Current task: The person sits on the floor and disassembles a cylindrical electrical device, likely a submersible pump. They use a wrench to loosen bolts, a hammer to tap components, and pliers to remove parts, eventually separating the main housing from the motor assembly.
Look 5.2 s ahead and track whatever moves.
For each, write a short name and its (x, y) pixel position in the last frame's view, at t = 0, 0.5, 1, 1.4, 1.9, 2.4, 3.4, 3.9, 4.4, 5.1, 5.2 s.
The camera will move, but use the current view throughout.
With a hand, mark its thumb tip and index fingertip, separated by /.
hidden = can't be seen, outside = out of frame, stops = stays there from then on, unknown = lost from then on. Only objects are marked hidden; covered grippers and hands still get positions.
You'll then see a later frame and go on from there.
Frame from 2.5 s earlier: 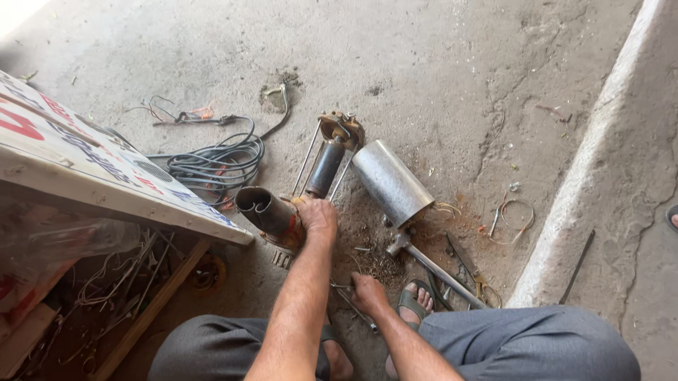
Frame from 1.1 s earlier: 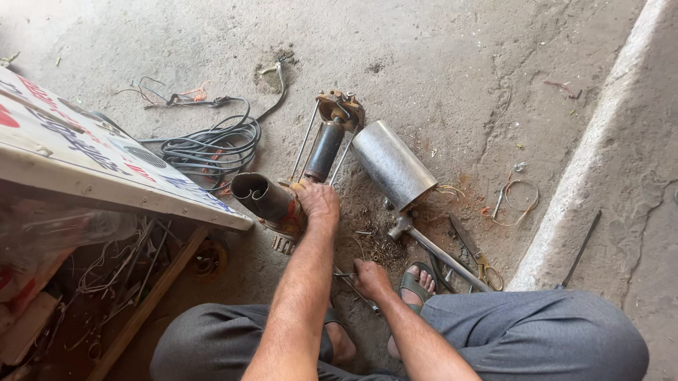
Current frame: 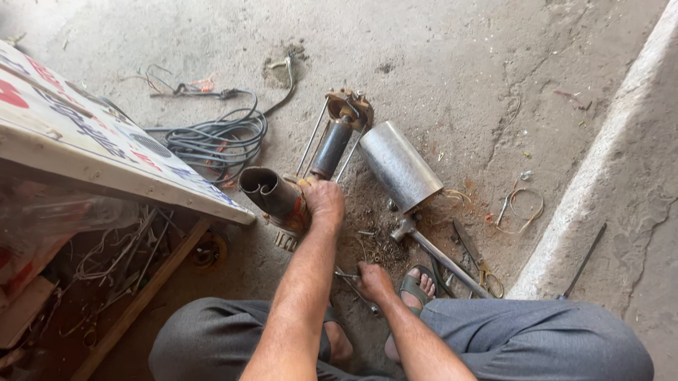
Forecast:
rusty pump casing with black hose: (282, 205) (281, 205) (282, 205) (282, 204) (282, 203) (290, 209) (290, 209) (290, 209) (293, 205) (296, 208) (297, 208)
steel cylindrical motor housing: (399, 165) (399, 165) (399, 165) (399, 165) (399, 165) (399, 165) (399, 165) (399, 165) (400, 166) (480, 212) (484, 212)
small steel spanner: (349, 276) (349, 276) (350, 277) (351, 277) (350, 277) (352, 278) (358, 296) (457, 196) (446, 188) (543, 245) (545, 245)
left hand: (333, 191)/(326, 191) (332, 192)/(324, 191) (331, 196)/(323, 195) (330, 195)/(322, 193) (329, 194)/(326, 196) (364, 217)/(352, 215) (360, 251)/(362, 249) (264, 156)/(261, 156) (264, 160)/(264, 163) (258, 160)/(259, 161) (252, 157)/(255, 161)
right hand: (352, 275)/(356, 267) (349, 277)/(357, 268) (352, 278)/(360, 272) (353, 279)/(361, 272) (354, 280)/(360, 272) (361, 279)/(361, 272) (363, 299)/(370, 295) (451, 192)/(438, 202) (427, 173)/(427, 194) (535, 228)/(522, 240) (545, 237)/(531, 249)

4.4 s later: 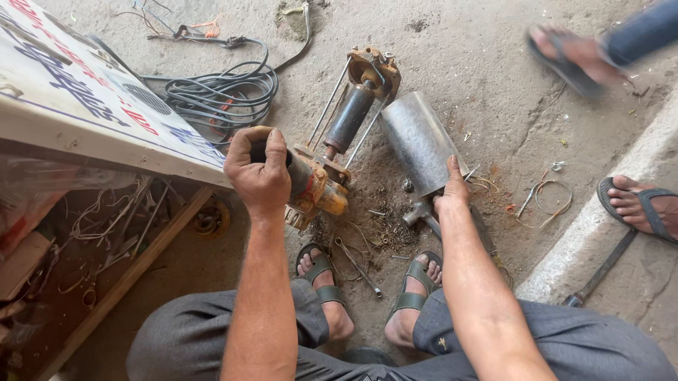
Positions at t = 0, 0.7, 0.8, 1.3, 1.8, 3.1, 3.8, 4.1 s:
rusty pump casing with black hose: (304, 183) (307, 186) (309, 186) (259, 155) (252, 150) (423, 212) (330, 192) (298, 194)
rotor shaft with rusty impeller: (343, 129) (345, 127) (345, 129) (332, 126) (333, 125) (381, 150) (349, 135) (337, 133)
steel cylindrical motor housing: (423, 143) (502, 200) (506, 200) (509, 202) (511, 205) (514, 199) stops
small steel spanner: (470, 173) (569, 244) (570, 244) (573, 254) (570, 239) (483, 164) (456, 203) (448, 215)
left hand: (275, 132)/(275, 136) (268, 131)/(269, 132) (262, 127)/(265, 131) (172, 62)/(171, 61) (155, 50)/(169, 60) (532, 214)/(540, 192) (404, 223)/(398, 210) (300, 165)/(281, 145)
right hand: (453, 154)/(447, 176) (561, 224)/(543, 234) (570, 235)/(550, 244) (565, 244)/(556, 250) (563, 232)/(561, 237) (501, 169)/(487, 156) (432, 206)/(408, 192) (442, 217)/(457, 213)

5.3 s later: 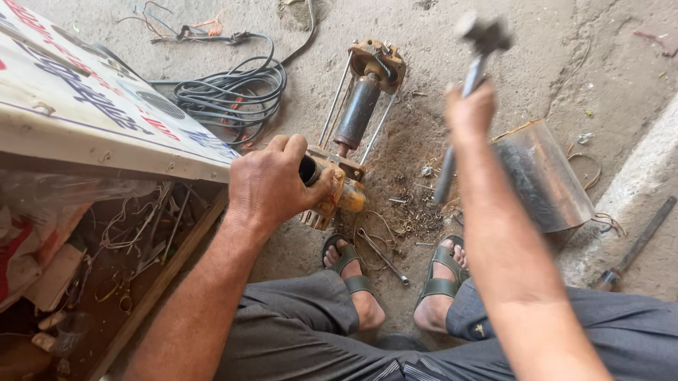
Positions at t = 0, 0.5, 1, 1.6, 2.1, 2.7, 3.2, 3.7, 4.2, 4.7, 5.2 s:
rusty pump casing with black hose: (328, 188) (324, 184) (323, 187) (315, 186) (312, 188) (305, 192) (309, 200) (267, 242) (258, 243) (252, 239) (253, 236)
rotor shaft with rusty impeller: (355, 122) (355, 123) (356, 125) (359, 126) (361, 129) (361, 130) (359, 131) (355, 138) stops
rusty motor end cover: (377, 65) (379, 65) (383, 67) (389, 71) (396, 75) stops
ball-peen hammer: (470, 85) (461, 95) (450, 108) (380, 180) (375, 184) (461, 173) (444, 206) stops
left hand: (333, 170)/(296, 155) (328, 175)/(294, 159) (328, 176)/(291, 160) (317, 175)/(285, 164) (308, 176)/(279, 164) (297, 217)/(280, 162) (311, 197)/(283, 172) (232, 292)/(197, 265) (206, 278)/(179, 280) (201, 271)/(174, 259) (199, 268)/(171, 255)
right hand: (452, 91)/(467, 84) (442, 98)/(453, 89) (427, 120)/(434, 116) (397, 196)/(388, 180) (395, 202)/(390, 191) (452, 189)/(461, 182) (448, 226)/(451, 215) (447, 227)/(453, 215) (448, 225)/(459, 218) (446, 225)/(464, 216) (446, 227)/(465, 219)

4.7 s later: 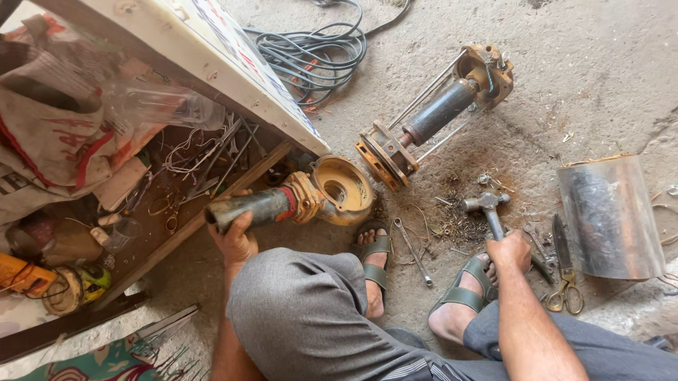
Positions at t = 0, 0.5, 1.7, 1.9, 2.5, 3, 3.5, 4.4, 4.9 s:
rusty pump casing with black hose: (300, 198) (302, 195) (295, 174) stops
rotor shaft with rusty impeller: (420, 129) (420, 129) (420, 129) (420, 129) (419, 131) (428, 129) (492, 137) (495, 131) (497, 134)
rusty motor end cover: (485, 74) (485, 74) (485, 74) (485, 74) (485, 74) (488, 74) (497, 48) (500, 44) (503, 43)
ball-peen hammer: (494, 220) (495, 221) (507, 240) (507, 239) (537, 231) stops
left hand: (247, 214)/(225, 196) (246, 210)/(225, 191) (227, 158)/(199, 144) (293, 179)/(284, 153) (386, 181)/(394, 153) (410, 193)/(405, 165) (527, 182)/(522, 149) (491, 191)/(468, 150) (502, 158)/(486, 144)
right hand: (489, 240)/(510, 237) (488, 243)/(510, 240) (467, 210)/(480, 204) (453, 210)/(466, 202) (426, 171)/(425, 172) (430, 146)/(417, 161) (520, 126)/(519, 144) (549, 138)/(539, 153) (544, 188)/(508, 173)

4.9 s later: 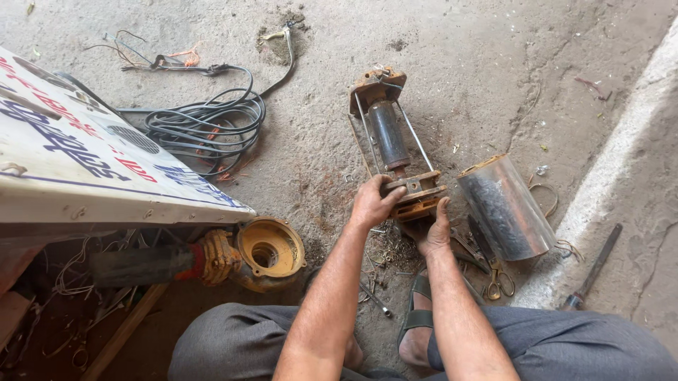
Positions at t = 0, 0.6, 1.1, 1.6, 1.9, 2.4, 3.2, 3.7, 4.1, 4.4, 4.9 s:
rotor shaft with rusty impeller: (398, 164) (384, 165) (390, 167) (393, 173) (392, 172) (388, 179) (388, 161) (393, 169) stops
rusty motor end cover: (378, 90) (379, 89) (379, 90) (376, 96) (382, 95) (342, 65) (270, 110) stops
left hand: (407, 187)/(391, 176) (389, 178)/(376, 185) (398, 183)/(387, 188) (368, 120)/(349, 112) (372, 99)/(367, 83) (336, 62)/(327, 49) (263, 90)/(255, 96) (363, 206)/(361, 210) (376, 199)/(359, 193) (383, 199)/(360, 189) (393, 190)/(374, 178)
right hand: (448, 201)/(418, 193) (407, 219)/(426, 200) (404, 221)/(432, 183) (387, 191)/(401, 201) (392, 186)/(400, 202) (389, 202)/(394, 216) (402, 163)/(403, 163) (454, 211)/(454, 206) (409, 248)/(412, 243) (429, 211)/(436, 200) (425, 205)/(424, 189)

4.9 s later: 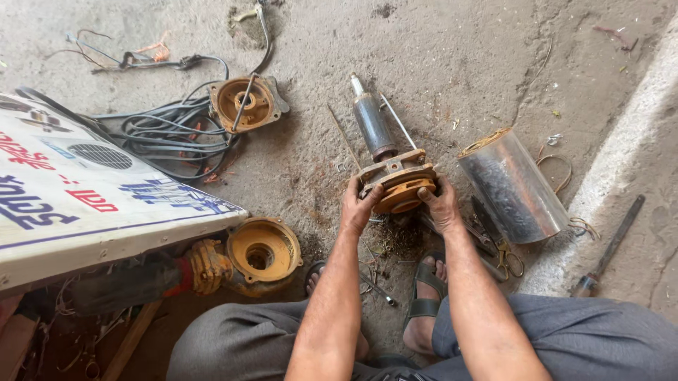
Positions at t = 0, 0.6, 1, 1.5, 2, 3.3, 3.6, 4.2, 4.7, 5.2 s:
rotor shaft with rusty impeller: (388, 159) (392, 199) (378, 213) (384, 203) (396, 194) (432, 184) (423, 205) (414, 218) (394, 217) (393, 223)
long steel socket wrench: hidden hidden hidden hidden hidden hidden hidden hidden (66, 360) (388, 276)
left hand: (384, 181)/(367, 166) (331, 189)/(347, 196) (302, 204)/(344, 194) (319, 181)/(347, 200) (329, 173)/(355, 200) (178, 192)/(171, 187) (172, 191)/(164, 188) (154, 198)/(144, 199) outside (390, 274)/(367, 260)
right hand: (422, 192)/(422, 172) (431, 193)/(433, 203) (418, 205)/(429, 209) (424, 206)/(445, 204) (395, 200)/(419, 172) (472, 155)/(466, 142) (462, 176)/(449, 166) (446, 195)/(431, 183) (422, 194)/(411, 185) (421, 198)/(409, 189)

